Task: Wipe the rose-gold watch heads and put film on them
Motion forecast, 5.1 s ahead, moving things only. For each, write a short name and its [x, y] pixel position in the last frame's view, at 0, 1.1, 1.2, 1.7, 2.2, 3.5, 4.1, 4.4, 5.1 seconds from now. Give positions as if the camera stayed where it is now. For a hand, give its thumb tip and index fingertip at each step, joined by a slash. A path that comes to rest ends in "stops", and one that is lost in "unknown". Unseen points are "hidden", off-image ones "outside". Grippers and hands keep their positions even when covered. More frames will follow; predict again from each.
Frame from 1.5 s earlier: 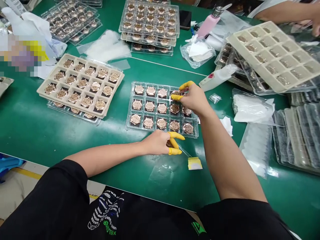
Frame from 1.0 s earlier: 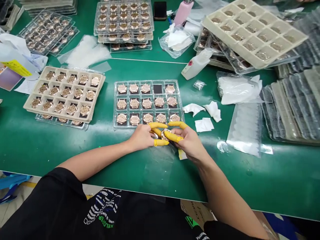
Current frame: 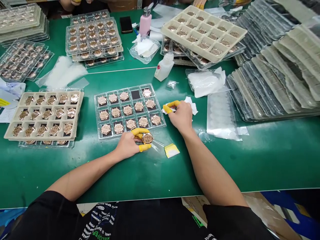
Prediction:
white wiping cloth: [169, 109] [153, 134] [152, 136] [157, 139] [156, 134] [179, 112] stops
right hand: [167, 107]/[169, 108] [149, 137]/[146, 136] [153, 136]/[144, 138] [149, 136]/[146, 136] [147, 135]/[145, 135] [160, 136]/[152, 131] [156, 134]/[154, 133] [158, 135]/[156, 136] [158, 135]/[155, 136]

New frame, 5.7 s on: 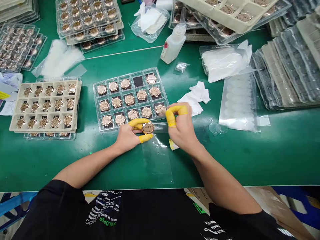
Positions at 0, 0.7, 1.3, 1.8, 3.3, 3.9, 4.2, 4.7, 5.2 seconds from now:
small yellow and white pad: [174, 145] [174, 145] [174, 145] [174, 145] [159, 126] [150, 130] [150, 129] [155, 125] [158, 125]
right hand: [167, 115]/[165, 116] [154, 127]/[152, 127] [152, 126]/[152, 128] [152, 126]/[153, 128] [162, 130]/[164, 129] [160, 129]/[153, 130] [157, 130]/[150, 133] [158, 126]/[154, 128] [159, 124]/[162, 131]

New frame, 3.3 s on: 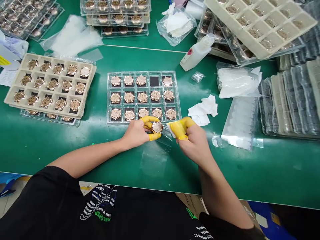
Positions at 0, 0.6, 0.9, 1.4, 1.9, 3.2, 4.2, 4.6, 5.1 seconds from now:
rose-gold watch head: [157, 127] [157, 128] [156, 127] [157, 127] [157, 126] [155, 79] stops
rose-gold watch head: [167, 81] [167, 81] [167, 81] [167, 81] [167, 81] hidden hidden [165, 128] [159, 131]
small yellow and white pad: [174, 129] [164, 130] [163, 129] [171, 126] [173, 127] hidden hidden hidden [187, 123]
right hand: [173, 133]/[175, 132] [172, 131]/[165, 131] [167, 132]/[160, 134] [170, 128]/[167, 129] [171, 127]/[172, 133] [158, 79]/[160, 76] [149, 78]/[153, 73] [161, 128]/[168, 115] [179, 121]/[183, 116]

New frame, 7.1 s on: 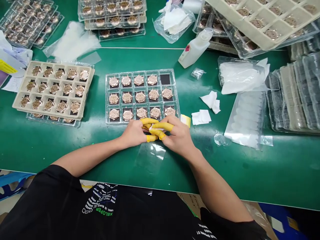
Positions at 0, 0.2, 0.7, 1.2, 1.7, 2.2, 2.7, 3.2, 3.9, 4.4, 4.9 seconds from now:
white wiping cloth: [158, 129] [163, 132] [163, 133] [162, 134] [163, 129] [160, 131] [159, 131] [165, 129] hidden hidden [190, 120]
right hand: [158, 128]/[157, 129] [157, 127]/[158, 128] [157, 127]/[158, 128] [158, 127]/[158, 128] [158, 128]/[158, 129] [158, 128]/[159, 129] [159, 126]/[159, 127] [168, 122]/[168, 123] [171, 130]/[172, 124] [175, 133]/[176, 133] [159, 128]/[160, 128]

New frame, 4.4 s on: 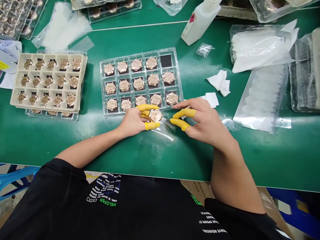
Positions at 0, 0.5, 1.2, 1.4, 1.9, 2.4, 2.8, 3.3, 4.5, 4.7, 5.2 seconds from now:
white wiping cloth: hidden [193, 105] [193, 105] [192, 105] [203, 93] [216, 80] stops
small yellow and white pad: [188, 102] [188, 102] [188, 102] [188, 102] [188, 102] [188, 102] [195, 107] [172, 112] [159, 117] [164, 118] [161, 117]
right hand: [176, 121]/[178, 121] [158, 116]/[160, 116] [159, 117]/[160, 116] [159, 117]/[160, 116] [173, 108]/[175, 104] [214, 94]/[227, 85] [191, 111]/[198, 106] [167, 116]/[173, 114] [169, 119]/[165, 116] [168, 119]/[163, 120] [169, 120]/[158, 117]

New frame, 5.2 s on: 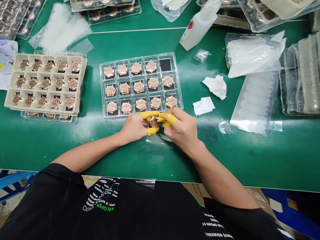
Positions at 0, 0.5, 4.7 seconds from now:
rose-gold watch head: [155, 121] [157, 119] [164, 63]
small yellow and white pad: [164, 121] [190, 113] [190, 105]
right hand: [169, 123]/[159, 120] [189, 112]/[188, 98] unknown

